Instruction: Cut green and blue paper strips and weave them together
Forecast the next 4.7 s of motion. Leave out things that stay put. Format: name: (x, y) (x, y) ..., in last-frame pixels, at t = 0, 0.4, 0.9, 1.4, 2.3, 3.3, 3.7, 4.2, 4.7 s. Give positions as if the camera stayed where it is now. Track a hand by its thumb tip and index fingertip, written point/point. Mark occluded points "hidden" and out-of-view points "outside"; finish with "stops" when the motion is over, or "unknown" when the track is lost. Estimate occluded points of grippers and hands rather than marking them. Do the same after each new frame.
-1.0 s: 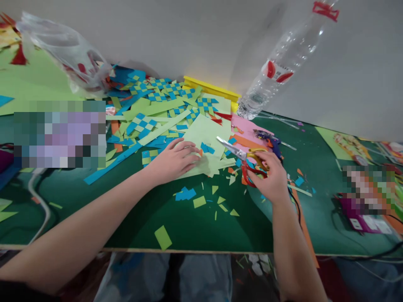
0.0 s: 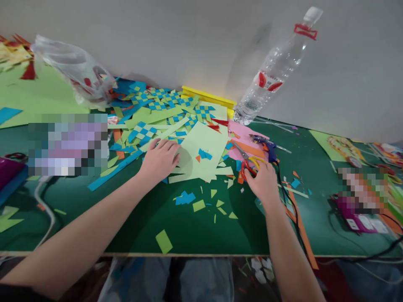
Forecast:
light green paper sheet: (203, 150) (203, 150) (205, 155) (207, 155) (209, 158) stops
left hand: (180, 153)/(182, 148) (182, 155)/(183, 157) (190, 162)/(193, 163) (183, 157)/(184, 144) (184, 158)/(183, 147) (183, 156)/(183, 145) (186, 159)/(189, 148) stops
right hand: (247, 170)/(254, 162) (247, 166)/(252, 154) (213, 163)/(211, 154) (197, 169)/(197, 156) stops

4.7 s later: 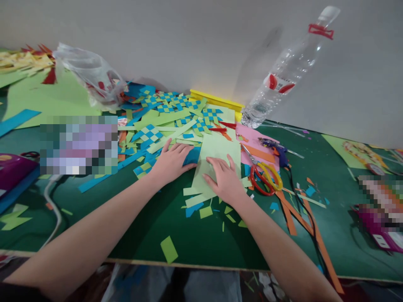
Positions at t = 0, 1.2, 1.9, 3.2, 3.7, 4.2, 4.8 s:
wide blue paper strip: (192, 156) (191, 136) (203, 145) hidden (195, 160) (205, 154) (205, 153)
left hand: (195, 163)/(195, 149) (186, 144)/(181, 130) (194, 156)/(195, 142) unknown
right hand: (204, 174)/(205, 159) (201, 178)/(200, 161) (202, 177)/(206, 150) (201, 192)/(192, 174) (202, 198)/(192, 181) (202, 193)/(204, 171) (213, 178)/(230, 157)

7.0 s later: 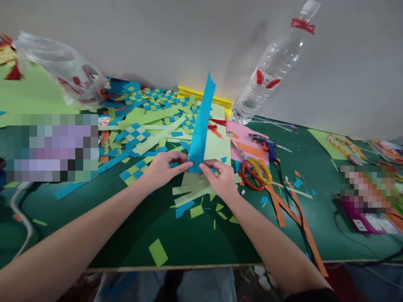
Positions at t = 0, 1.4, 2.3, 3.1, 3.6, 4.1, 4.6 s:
wide blue paper strip: (201, 127) (203, 122) (194, 119) (210, 120) (211, 120) (213, 121) (214, 121)
right hand: (200, 165)/(199, 166) (200, 166)/(200, 162) (205, 160)/(206, 155) (199, 165)/(198, 166) stops

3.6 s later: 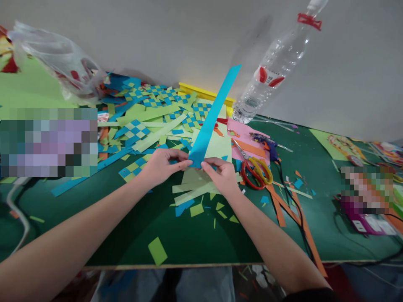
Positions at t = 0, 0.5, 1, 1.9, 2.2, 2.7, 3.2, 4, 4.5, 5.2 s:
wide blue paper strip: (213, 118) (214, 119) (216, 119) (214, 116) (197, 126) (190, 129) (184, 139) (172, 149) (190, 115) (171, 134)
left hand: (194, 162)/(188, 163) (194, 162)/(189, 163) (193, 162)/(190, 163) (197, 166)/(191, 165) (195, 162)/(182, 170) (192, 158)/(185, 165) (181, 148)/(178, 150) (150, 132)/(143, 138) (163, 136)/(162, 136) (188, 152)/(189, 156)
right hand: (201, 163)/(199, 164) (201, 162)/(200, 162) (201, 163)/(201, 162) (202, 165)/(202, 165) (199, 168)/(198, 169) (196, 171)/(197, 173) (195, 178)/(196, 180) (201, 180)/(204, 180) (216, 158)/(218, 157) (195, 180)/(190, 176)

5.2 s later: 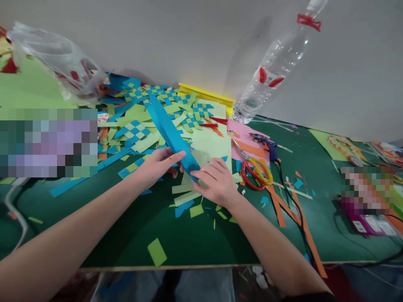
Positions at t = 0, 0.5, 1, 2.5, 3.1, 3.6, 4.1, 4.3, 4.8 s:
wide blue paper strip: (171, 134) (196, 165) (203, 172) (223, 155) (224, 159) (223, 161) (221, 158) (214, 155) (216, 155)
left hand: (188, 152)/(189, 156) (197, 182)/(192, 186) (198, 193)/(191, 196) (196, 177)/(177, 177) (199, 181)/(192, 185) (196, 181)/(193, 186) (197, 183)/(191, 189) (199, 180)/(192, 186) (197, 186)/(193, 192)
right hand: (195, 181)/(190, 176) (207, 164)/(203, 156) (203, 163)/(203, 167) (204, 160)/(205, 172) (207, 160)/(208, 169) (204, 164)/(203, 166) (204, 161)/(209, 176) (201, 163)/(204, 169) (199, 166)/(198, 172)

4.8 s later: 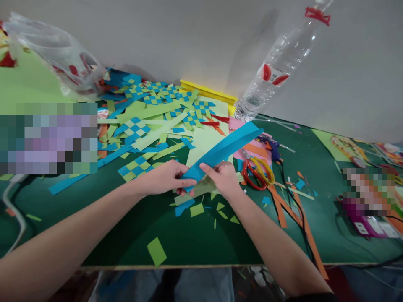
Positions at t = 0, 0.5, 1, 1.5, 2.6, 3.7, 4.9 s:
wide blue paper strip: (218, 154) (218, 157) (215, 161) (215, 165) (207, 146) (158, 159) (199, 145)
left hand: (198, 185)/(193, 191) (199, 186)/(193, 194) (196, 189)/(190, 198) (195, 191)/(189, 199) (178, 146)/(173, 154) (196, 170)/(182, 181) (180, 157)/(188, 149)
right hand: (200, 165)/(199, 171) (213, 154)/(210, 155) (226, 145)/(219, 152) (230, 145)/(230, 147) (243, 140)/(238, 152) (203, 168)/(208, 169) (219, 150)/(222, 161)

